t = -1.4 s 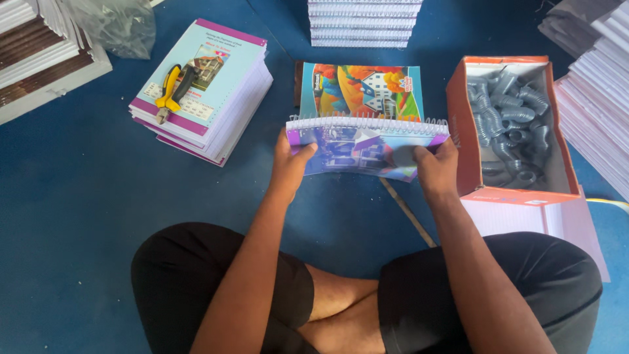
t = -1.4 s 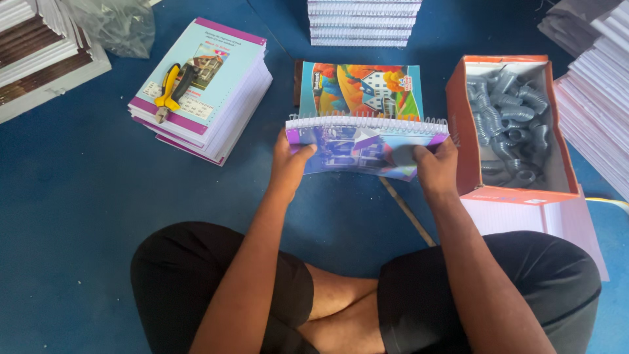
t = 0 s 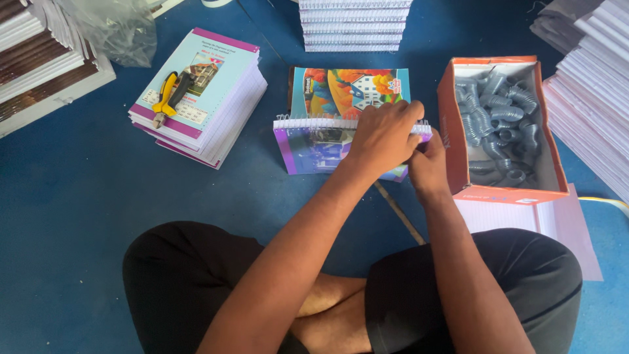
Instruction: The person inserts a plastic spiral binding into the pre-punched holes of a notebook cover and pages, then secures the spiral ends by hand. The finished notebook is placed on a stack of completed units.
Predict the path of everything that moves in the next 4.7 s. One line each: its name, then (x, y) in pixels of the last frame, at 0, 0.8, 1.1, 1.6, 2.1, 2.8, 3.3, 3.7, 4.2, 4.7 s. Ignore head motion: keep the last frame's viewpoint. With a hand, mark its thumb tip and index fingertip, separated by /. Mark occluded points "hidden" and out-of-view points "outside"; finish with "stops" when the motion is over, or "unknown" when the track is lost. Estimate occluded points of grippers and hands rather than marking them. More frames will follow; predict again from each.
left hand: (421, 136)/(415, 118) (423, 132)/(417, 119) (423, 135)/(423, 122) (422, 133)/(423, 122) (420, 129)/(420, 117) (420, 133)/(422, 130) (420, 136)/(425, 120) (421, 136)/(427, 113) (420, 137)/(417, 122) (410, 146)/(412, 119)
right hand: (404, 142)/(408, 128) (434, 131)/(425, 130) (437, 132)/(428, 132) (433, 131)/(425, 129) (432, 129)/(424, 127) (432, 128)/(425, 126) (438, 127)/(430, 122) (439, 123)/(432, 123) (436, 125)/(434, 125) (421, 146)/(414, 118)

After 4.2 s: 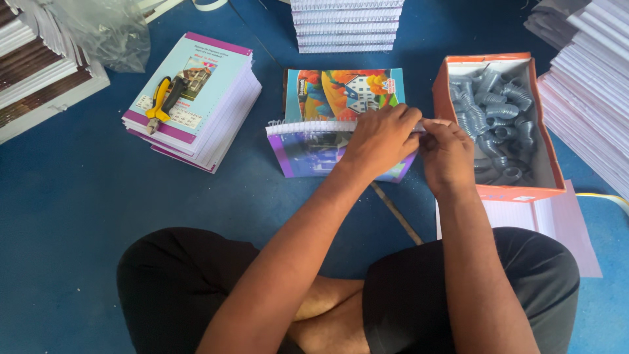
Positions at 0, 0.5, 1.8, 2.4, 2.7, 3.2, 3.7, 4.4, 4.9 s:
purple spiral notebook with house cover: (341, 148) (338, 151) (353, 146) (356, 146) (354, 146) (354, 152) (350, 155) (348, 157) (351, 141)
left hand: (415, 136)/(411, 121) (404, 145)/(406, 118) (304, 151)/(296, 133) (305, 160)/(298, 146) (305, 158)/(300, 145) (301, 155)/(304, 149) (299, 156)/(304, 153) (298, 160)/(301, 157) (301, 143)/(305, 141)
right hand: (431, 123)/(429, 123) (416, 144)/(409, 117) (392, 150)/(401, 128) (392, 158)/(398, 139) (395, 154)/(400, 142) (411, 142)/(405, 143) (402, 158)/(398, 153) (403, 158)/(399, 154) (406, 143)/(402, 142)

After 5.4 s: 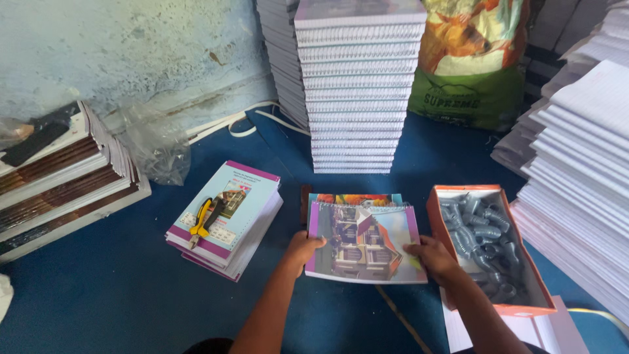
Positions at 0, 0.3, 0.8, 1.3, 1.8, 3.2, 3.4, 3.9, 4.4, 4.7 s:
purple spiral notebook with house cover: (365, 241) (362, 239) (348, 222) (347, 223) (352, 225) (370, 217) (373, 217) (360, 229) (357, 240) (358, 237)
left hand: (324, 240)/(325, 238) (323, 236)/(325, 236) (319, 238)/(318, 235) (332, 249)/(327, 246) (313, 245)/(313, 244) (353, 245)/(352, 246) (333, 233)/(337, 232) (289, 217)/(299, 221) (300, 239)/(303, 242) (304, 238)/(306, 241)
right hand: (405, 244)/(405, 244) (406, 247)/(407, 241) (415, 227)/(398, 233) (368, 250)/(361, 260) (377, 252)/(369, 256) (391, 244)/(384, 243) (398, 242)/(391, 238) (401, 243)/(391, 239) (406, 243)/(399, 243) (406, 248)/(401, 246)

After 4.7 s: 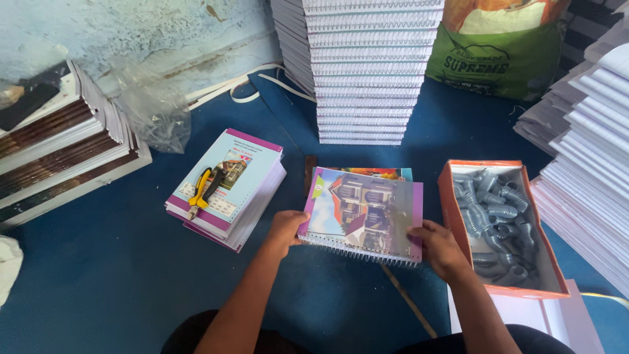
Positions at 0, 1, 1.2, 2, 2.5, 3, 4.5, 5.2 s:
purple spiral notebook with house cover: (363, 214) (360, 216) (359, 214) (371, 139) outside outside outside outside
left hand: (307, 214)/(309, 217) (309, 219)/(309, 221) (308, 218)/(308, 220) (301, 154)/(304, 147) (288, 12)/(293, 15) outside outside outside
right hand: (412, 228)/(408, 225) (413, 241)/(407, 245) (412, 241)/(407, 248) (447, 177)/(439, 177) (488, 23)/(472, 34) outside outside outside

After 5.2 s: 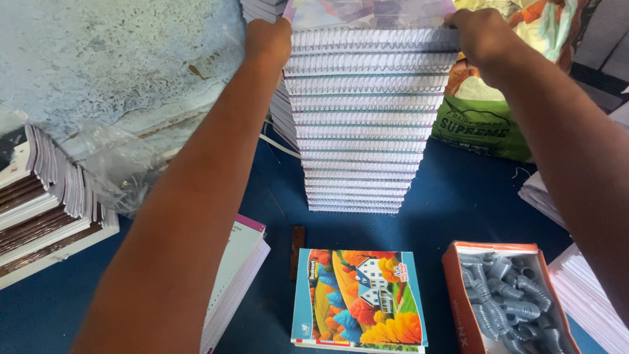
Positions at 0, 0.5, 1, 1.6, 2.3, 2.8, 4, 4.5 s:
purple spiral notebook with house cover: (371, 10) (380, 30) stops
left hand: (286, 18)/(280, 31) (289, 124)/(276, 116) (355, 252)/(350, 245) (358, 259)/(352, 255) stops
right hand: (466, 31)/(449, 23) (464, 103)/(456, 119) (364, 231)/(370, 218) (362, 235)/(357, 225) (362, 223)/(380, 219) (361, 225)/(376, 221) (399, 217)/(406, 194) (406, 207)/(411, 187)

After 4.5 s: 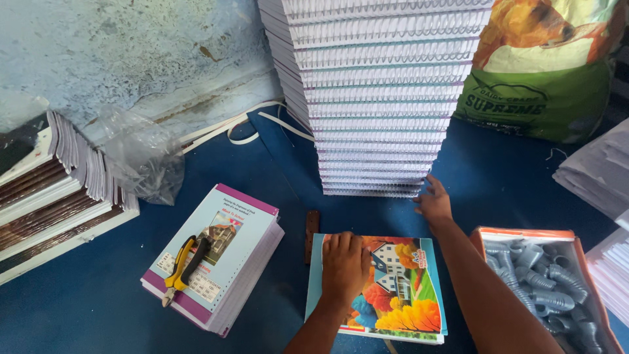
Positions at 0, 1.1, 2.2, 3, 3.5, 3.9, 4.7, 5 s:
right hand: (422, 197)/(428, 176) (424, 186)/(433, 159) (431, 178)/(441, 143) (437, 169)/(447, 131) (440, 163)/(450, 124) (442, 157)/(451, 119) (450, 135)/(462, 91) (450, 129)/(460, 87)

